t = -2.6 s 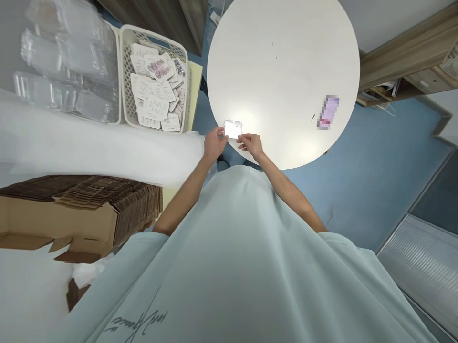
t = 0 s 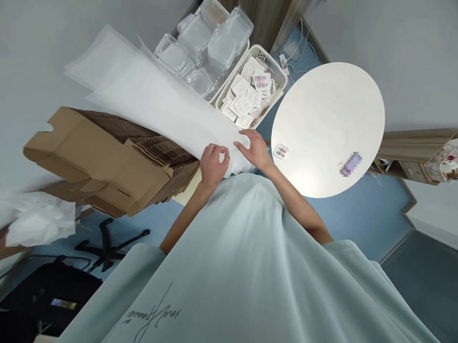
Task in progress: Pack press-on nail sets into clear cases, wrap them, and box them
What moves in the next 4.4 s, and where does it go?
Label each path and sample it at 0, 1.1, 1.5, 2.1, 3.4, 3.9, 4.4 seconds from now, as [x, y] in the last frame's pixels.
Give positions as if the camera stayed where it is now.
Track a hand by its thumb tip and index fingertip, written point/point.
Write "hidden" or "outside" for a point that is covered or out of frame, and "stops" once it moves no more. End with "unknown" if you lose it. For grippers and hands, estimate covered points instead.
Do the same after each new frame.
clear case of press-on nails: [281, 152] [281, 152] [281, 152] [281, 152] [282, 153] [293, 158] [301, 165]
white foam wrapping sheet: [163, 103] [287, 125] [307, 131] [315, 127] [314, 138] stops
left hand: [224, 152]/[228, 152] [306, 149]/[295, 132] [309, 146]/[311, 139] [298, 160]/[299, 159] [283, 161]/[279, 152] [288, 164]/[292, 153] [294, 170]/[301, 162]
right hand: [233, 141]/[235, 134] [349, 159]/[338, 172] [338, 168]/[331, 174] [320, 159]/[317, 163] [314, 172]/[314, 172] [313, 177]/[313, 179] [313, 177]/[312, 179]

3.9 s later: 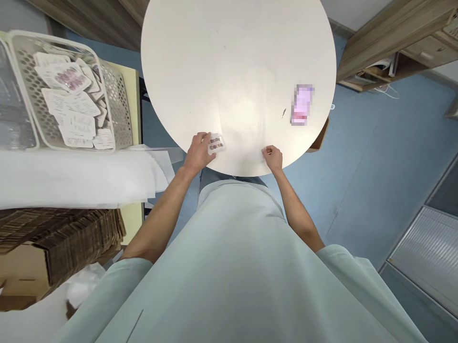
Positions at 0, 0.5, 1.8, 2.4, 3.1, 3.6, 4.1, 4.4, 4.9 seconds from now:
clear case of press-on nails: [215, 144] [239, 144] [234, 148] [234, 148] hidden hidden hidden hidden hidden
white foam wrapping sheet: [240, 100] [241, 101] [228, 99] [230, 100] [232, 100] [233, 99] [229, 103] [226, 96] [225, 94]
left hand: [217, 153]/[215, 136] [234, 153]/[240, 139] [225, 149]/[226, 149] [223, 147]/[223, 149] [240, 159]/[239, 145] [232, 161]/[239, 144] [234, 160]/[237, 150] [232, 149]/[230, 145] [227, 142]/[226, 146]
right hand: [263, 150]/[264, 151] [260, 150]/[261, 153] [239, 149]/[241, 148] [238, 147]/[240, 149] [239, 146]/[241, 150] [249, 148]/[243, 148] [247, 155]/[239, 146] [241, 145]/[240, 145] [241, 142]/[244, 139]

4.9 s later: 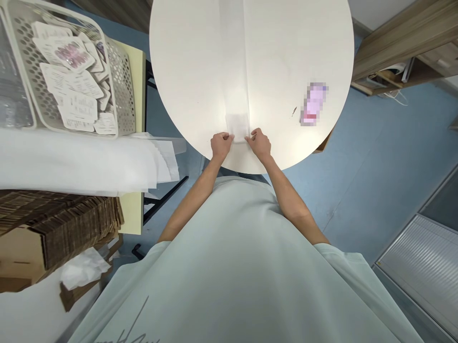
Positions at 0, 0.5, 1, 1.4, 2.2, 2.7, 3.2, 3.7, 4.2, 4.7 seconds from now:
white foam wrapping sheet: [235, 86] [235, 84] [234, 99] [231, 95] [229, 97] [227, 108] [225, 105] [226, 103] [231, 110] [233, 118]
left hand: [233, 136]/[231, 140] [235, 135]/[243, 126] [240, 162]/[237, 147] [233, 144]/[228, 149] [237, 141]/[238, 127] [236, 155]/[237, 141] [231, 146]/[229, 141] [230, 134]/[223, 127] [235, 145]/[237, 130] [233, 160]/[235, 140]
right hand: [247, 138]/[250, 135] [245, 140]/[239, 125] [243, 160]/[241, 147] [244, 141]/[245, 140] [240, 146]/[236, 130] [241, 159]/[237, 144] [237, 141]/[241, 135] [235, 125]/[240, 116] [238, 149]/[236, 130] [239, 157]/[239, 140]

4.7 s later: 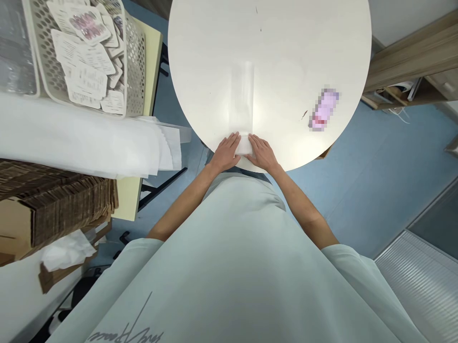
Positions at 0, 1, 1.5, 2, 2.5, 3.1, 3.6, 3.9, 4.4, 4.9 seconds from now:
white foam wrapping sheet: [243, 114] [245, 105] [242, 129] [241, 124] [241, 122] [242, 138] [240, 127] [238, 131] [231, 127] [201, 110]
left hand: [237, 156]/[241, 136] [241, 121]/[243, 113] [236, 160]/[242, 144] [237, 139]/[234, 140] [243, 128]/[244, 118] [237, 152]/[238, 138] [240, 129]/[234, 127] [233, 133]/[225, 127] [227, 135]/[224, 126] [198, 116]/[195, 107]
right hand: [244, 153]/[246, 137] [246, 118]/[243, 115] [246, 158]/[242, 145] [247, 137]/[248, 130] [244, 127]/[240, 121] [242, 152]/[241, 142] [247, 122]/[245, 120] [246, 131]/[247, 131] [235, 134]/[239, 137] [209, 118]/[212, 119]

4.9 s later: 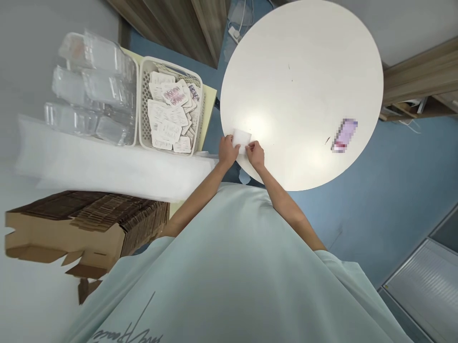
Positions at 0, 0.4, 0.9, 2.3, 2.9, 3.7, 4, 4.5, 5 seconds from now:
brown cardboard mailer box: [64, 242] [64, 242] [64, 242] [61, 246] [71, 236] outside [171, 209] [288, 149] [285, 143]
left hand: [237, 145]/[235, 137] [236, 157]/[235, 150] [224, 193]/[221, 185] [114, 239]/[127, 231] [122, 240]/[131, 231] outside [187, 244]/[204, 219] [279, 178]/[290, 173] [274, 171]/[283, 167]
right hand: [246, 146]/[249, 147] [260, 156]/[260, 155] [270, 173]/[266, 167] [138, 248]/[133, 242] [151, 233]/[145, 223] [111, 316]/[127, 259] [236, 233]/[261, 188] [321, 164]/[323, 151] [304, 162]/[304, 158]

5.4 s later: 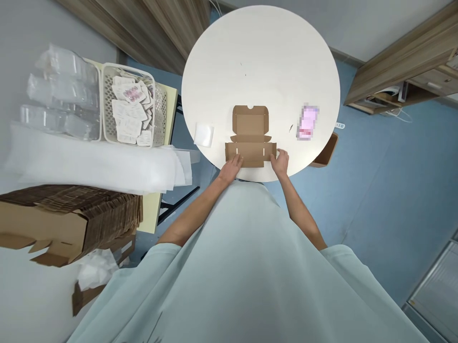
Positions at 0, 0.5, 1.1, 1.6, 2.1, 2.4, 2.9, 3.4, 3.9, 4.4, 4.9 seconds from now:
left hand: [233, 168]/[243, 158] [235, 171]/[235, 157] [234, 166]/[235, 156] [224, 156]/[228, 155] [235, 155]/[234, 153] [232, 156]/[233, 157] [234, 156]/[235, 155] [233, 156]/[235, 155] [233, 157]/[234, 156] [224, 144]/[221, 146] unknown
right hand: [273, 155]/[275, 149] [253, 145]/[262, 125] [248, 169]/[258, 141] [249, 165]/[257, 140] [250, 166]/[256, 140] [250, 165]/[256, 140] [272, 156]/[275, 151] [258, 154]/[260, 157] [263, 156]/[261, 158] [263, 150]/[265, 157] [269, 148]/[268, 156]

